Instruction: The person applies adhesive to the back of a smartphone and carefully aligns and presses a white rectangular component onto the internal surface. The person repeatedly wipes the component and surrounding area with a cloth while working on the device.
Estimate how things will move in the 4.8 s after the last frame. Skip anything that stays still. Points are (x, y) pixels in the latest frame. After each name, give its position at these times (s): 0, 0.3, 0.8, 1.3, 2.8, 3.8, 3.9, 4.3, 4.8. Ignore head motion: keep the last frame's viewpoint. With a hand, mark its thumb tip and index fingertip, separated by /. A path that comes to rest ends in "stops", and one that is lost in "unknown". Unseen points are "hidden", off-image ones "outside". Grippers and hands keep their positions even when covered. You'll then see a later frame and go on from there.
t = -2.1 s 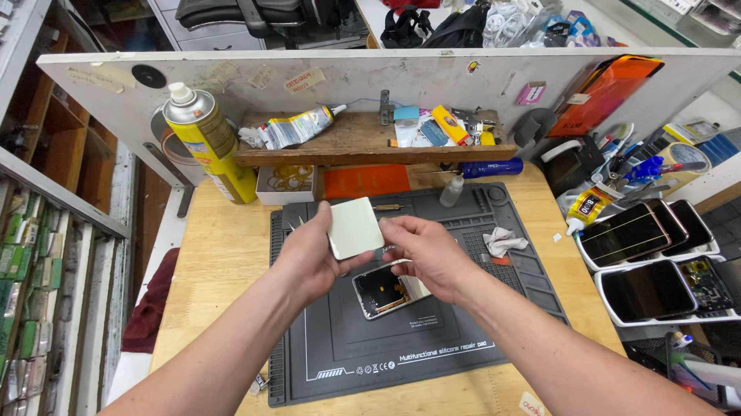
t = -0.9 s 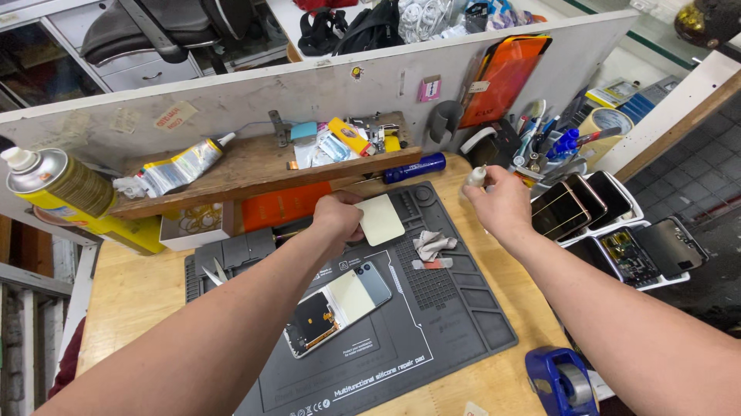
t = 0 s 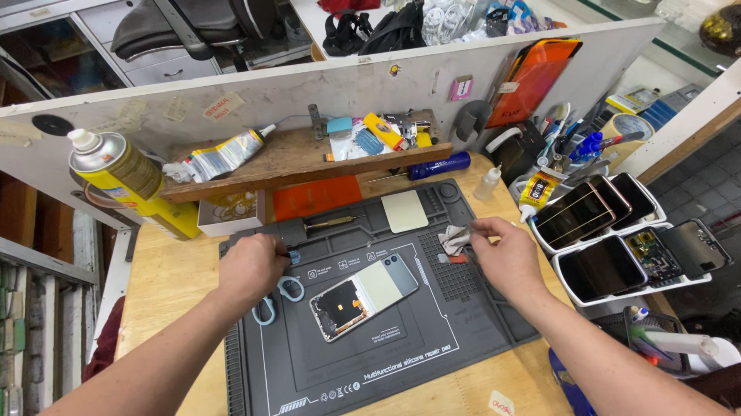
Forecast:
partly disassembled flip smartphone: (364, 297) (364, 297) (364, 297) (364, 297) (364, 297) (351, 286) stops
dark blue razor blade: (293, 258) (280, 256) (271, 247) (349, 242) (463, 251) (390, 256) stops
left hand: (285, 263)/(284, 256) (275, 261)/(270, 259) (262, 259)/(258, 246) (353, 259)/(346, 254) (457, 251)/(458, 257) (355, 314)/(331, 272) (353, 312)/(329, 270) (353, 314)/(330, 270) (358, 318)/(333, 274)
right hand: (474, 238)/(474, 225) (445, 251)/(443, 244) (420, 255)/(418, 245) (348, 250)/(347, 248) (476, 240)/(471, 245) (394, 262)/(401, 265) stops

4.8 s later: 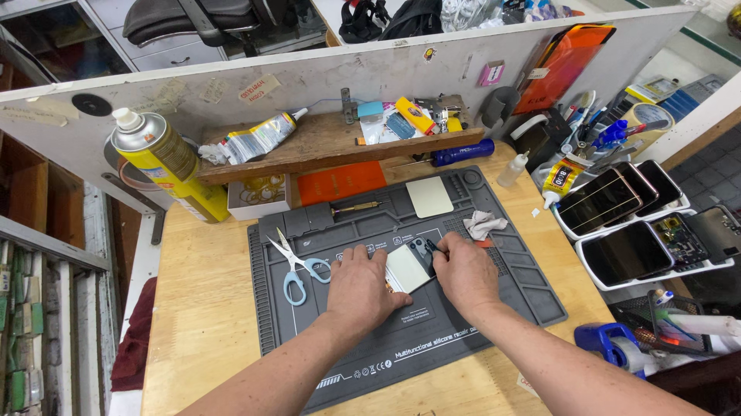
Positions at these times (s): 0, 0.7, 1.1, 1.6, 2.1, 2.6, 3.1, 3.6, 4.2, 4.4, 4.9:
dark blue razor blade: (432, 247) (436, 246) (422, 235) (410, 244) stops
left hand: (410, 306)/(381, 263) (412, 302)/(385, 260) (410, 304)/(395, 256) (409, 302)/(394, 252) (397, 303)/(384, 251) (397, 304)/(384, 254) (399, 306)/(384, 249) (373, 303)/(352, 234) (368, 306)/(350, 258) (369, 305)/(351, 258) (407, 305)/(391, 257)
right hand: (437, 253)/(443, 252) (447, 251)/(453, 246) (431, 235)/(433, 229) (419, 246)/(420, 240) (417, 247)/(419, 241) (416, 247)/(418, 242) (417, 246)/(418, 240) (418, 247)/(416, 239) (417, 247)/(416, 241) (414, 248)/(413, 241) (505, 193)/(520, 180)

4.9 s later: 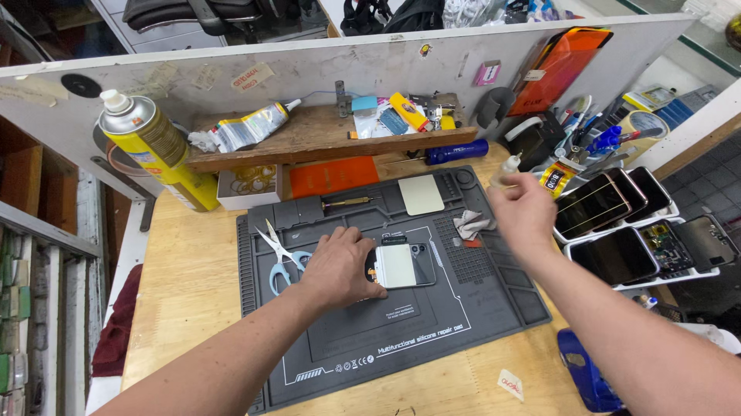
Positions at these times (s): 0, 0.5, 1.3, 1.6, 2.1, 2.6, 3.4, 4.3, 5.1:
small clear dropper bottle: (505, 174) (515, 161) (416, 248) (411, 248) (411, 249) (440, 240) (509, 170) stops
right hand: (487, 193)/(503, 181) (508, 160)/(524, 155) (414, 260)/(415, 237) (409, 262)/(407, 238) (408, 262)/(408, 240) (435, 251)/(439, 228) (498, 181)/(522, 158) (391, 239)/(392, 233) (404, 240)/(403, 233)

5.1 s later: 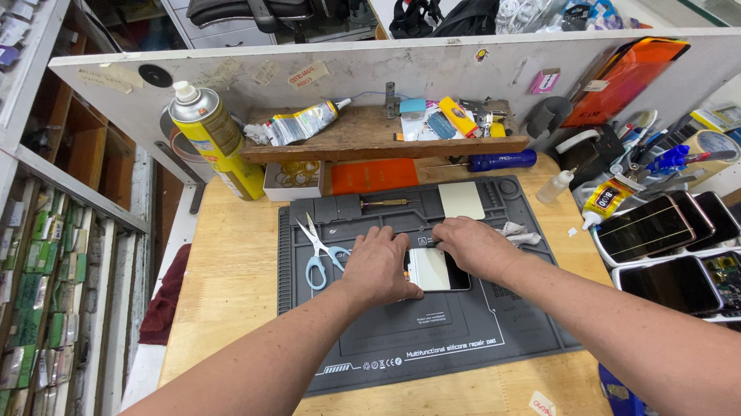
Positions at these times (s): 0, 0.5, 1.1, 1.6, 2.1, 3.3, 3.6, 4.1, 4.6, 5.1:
dark blue razor blade: (434, 243) (437, 243) (442, 241) (445, 241) (452, 243) (448, 243) (444, 244) (432, 243) (426, 243) (434, 227)
right hand: (441, 249)/(440, 241) (445, 246)/(445, 240) (455, 247)/(459, 243) (455, 246)/(456, 240) (483, 254)/(462, 229) (453, 246)/(457, 242) (448, 248)/(452, 245) (442, 247)/(447, 244) (435, 247)/(442, 246) (438, 232)/(439, 226)

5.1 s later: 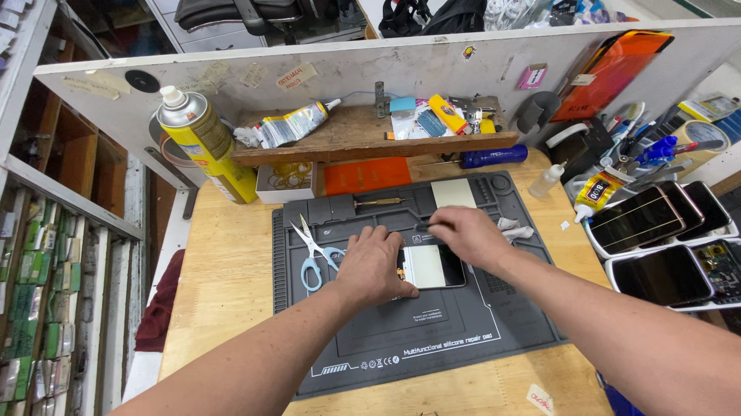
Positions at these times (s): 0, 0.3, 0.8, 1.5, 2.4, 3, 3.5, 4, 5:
small clear dropper bottle: (545, 180) (545, 180) (545, 180) (545, 180) (545, 180) (545, 180) (545, 180) (546, 179) (470, 262)
dark blue razor blade: (426, 224) (480, 224) (451, 244) (446, 244) (446, 243) (440, 237) (447, 242) stops
left hand: (414, 299)/(397, 250) (415, 295)/(387, 258) (428, 294)/(401, 252) (427, 292)/(399, 249) (422, 298)/(401, 248) (423, 294)/(400, 246) (422, 302)/(390, 259) (416, 290)/(392, 256) (419, 291)/(396, 257)
right hand: (430, 229)/(431, 223) (485, 230)/(487, 233) (458, 249)/(461, 250) (451, 251)/(457, 252) (450, 250)/(459, 254) (445, 241)/(451, 246) (512, 208)/(540, 200) (535, 189)/(558, 179) (467, 270)/(478, 259)

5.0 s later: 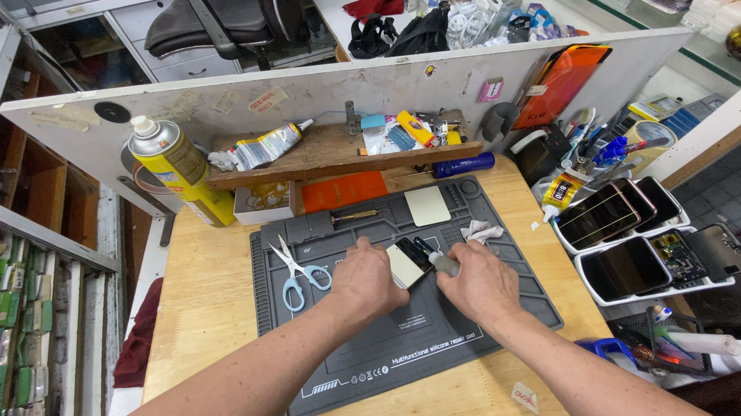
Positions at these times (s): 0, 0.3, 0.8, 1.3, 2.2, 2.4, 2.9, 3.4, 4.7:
small clear dropper bottle: (446, 265) (452, 270) (514, 190) stops
left hand: (399, 297)/(376, 266) (400, 297)/(374, 265) (403, 303)/(375, 267) (424, 290)/(395, 250) (416, 286)/(393, 243) (417, 286)/(395, 243) stops
right hand: (443, 273)/(453, 262) (450, 283)/(463, 270) (505, 200)/(524, 189) (442, 249)/(451, 240) (423, 248)/(428, 250) stops

